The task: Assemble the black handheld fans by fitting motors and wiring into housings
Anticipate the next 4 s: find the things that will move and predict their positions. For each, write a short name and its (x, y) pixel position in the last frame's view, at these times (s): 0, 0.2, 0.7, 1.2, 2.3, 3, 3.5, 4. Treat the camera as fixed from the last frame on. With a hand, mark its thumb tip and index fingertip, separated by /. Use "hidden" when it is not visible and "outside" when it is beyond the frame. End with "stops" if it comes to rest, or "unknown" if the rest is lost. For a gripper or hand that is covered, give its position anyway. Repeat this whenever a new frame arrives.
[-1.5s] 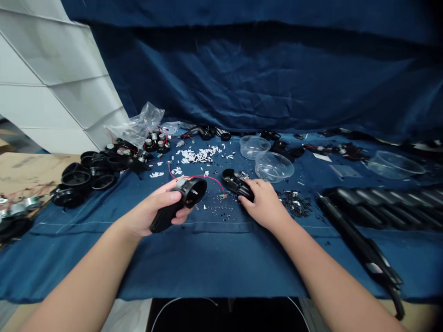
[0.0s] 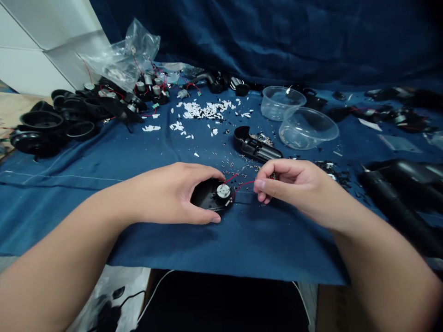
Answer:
black fan housing half with motor: (210, 196) (199, 218) (204, 238) (204, 238) (211, 247) (212, 242) (211, 243) hidden
black housing half with battery compartment: (256, 147) (256, 147) (256, 147) (255, 147) (288, 195) (270, 213) stops
small green circuit board with wires: hidden (276, 174) (263, 169) (245, 180) stops
left hand: (221, 219)/(227, 184) (222, 200)/(223, 195) (216, 171)/(207, 188) (215, 179)/(214, 180) (229, 207)/(219, 195) (229, 192)/(234, 195) (232, 195)/(240, 202) unknown
right hand: (247, 186)/(254, 188) (254, 183)/(252, 175) (252, 177)/(251, 168) (275, 152)/(276, 147) (291, 186)/(299, 165) (274, 179)/(266, 173) (253, 195)/(247, 194) (259, 202)/(255, 206)

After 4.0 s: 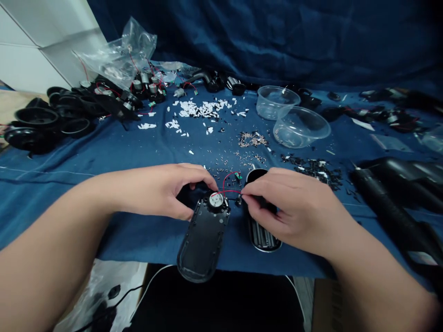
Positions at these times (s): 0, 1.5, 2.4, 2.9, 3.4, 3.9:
black fan housing half with motor: hidden (228, 227) (234, 221) (229, 212) (227, 194) (229, 220)
right hand: (249, 197)/(246, 201) (268, 202)/(253, 206) (269, 209)/(265, 210) (260, 201)/(256, 205) (267, 209)/(265, 213) (266, 207)/(261, 210)

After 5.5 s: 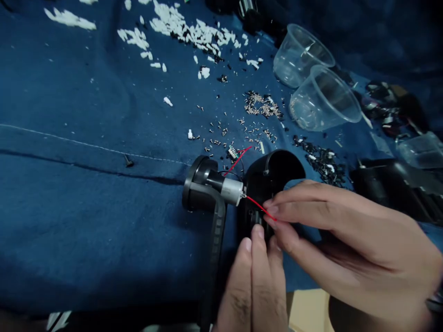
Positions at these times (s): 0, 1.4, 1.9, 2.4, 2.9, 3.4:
black housing half with battery compartment: (264, 196) (267, 193) (270, 192) (271, 187) (272, 187) (269, 191)
left hand: (273, 306)/(271, 252) (278, 313)/(282, 257) (272, 319)/(281, 264) (274, 321)/(288, 269) (268, 317)/(276, 268) (285, 304)/(282, 252)
right hand: (281, 218)/(274, 221) (282, 220)/(277, 211) (277, 222)/(279, 204) (276, 217)/(269, 215) (277, 221)/(270, 206) (273, 213)/(272, 199)

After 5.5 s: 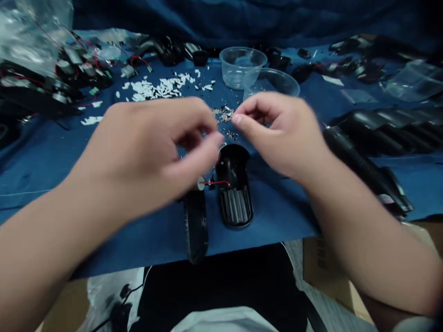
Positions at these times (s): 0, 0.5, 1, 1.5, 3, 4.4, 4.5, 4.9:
black housing half with battery compartment: (234, 186) (235, 195) (233, 198) (233, 198) (225, 177) (233, 180) stops
small green circuit board with wires: hidden hidden (198, 131) (214, 138) (237, 165) (262, 180) stops
right hand: (234, 119)/(235, 127) (229, 153)/(225, 156) (219, 152)/(215, 146) (220, 160)/(218, 161) (233, 172)/(232, 178) (241, 190)/(234, 192) stops

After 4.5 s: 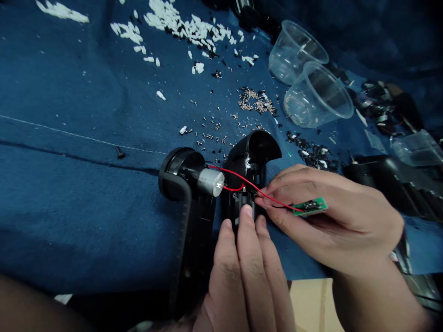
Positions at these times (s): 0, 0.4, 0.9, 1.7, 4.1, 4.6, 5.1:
small green circuit board with wires: (310, 207) (310, 208) (307, 220) (309, 185) (270, 178) (280, 184) (260, 205)
left hand: (264, 268)/(266, 235) (265, 263)/(269, 230) (268, 269)/(273, 230) (265, 282)/(275, 240) (255, 267)/(260, 232) (253, 262)/(255, 223) (267, 291)/(268, 236)
right hand: (266, 206)/(270, 210) (266, 205)/(270, 210) (267, 208)/(264, 210) (269, 186)/(264, 198) (267, 188)/(278, 211) (265, 192)/(265, 190) (267, 203)/(270, 220)

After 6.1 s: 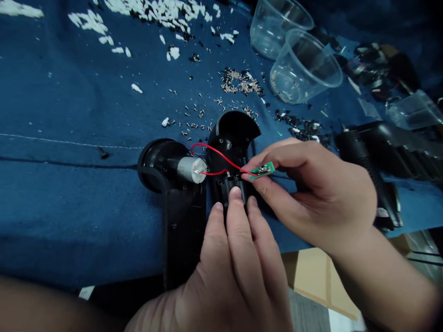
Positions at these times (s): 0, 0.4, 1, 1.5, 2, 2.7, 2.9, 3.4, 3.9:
small green circuit board with wires: (262, 171) (255, 152) (249, 144) (248, 141) (248, 141) (256, 150) (252, 157) (253, 155) (255, 158)
left hand: (253, 262)/(261, 215) (249, 261)/(263, 216) (249, 276)/(265, 222) (249, 265)/(260, 220) (273, 280)/(262, 218) (258, 266)/(257, 216) (257, 259)/(258, 214) (247, 265)/(259, 220) (244, 268)/(257, 224)
right hand: (251, 173)/(258, 176) (246, 169)/(256, 170) (248, 160)/(256, 167) (258, 187)/(238, 178) (274, 138)/(265, 139) (264, 163)/(250, 142) (263, 168)/(249, 152) (262, 167)/(248, 146) (263, 169)/(247, 153)

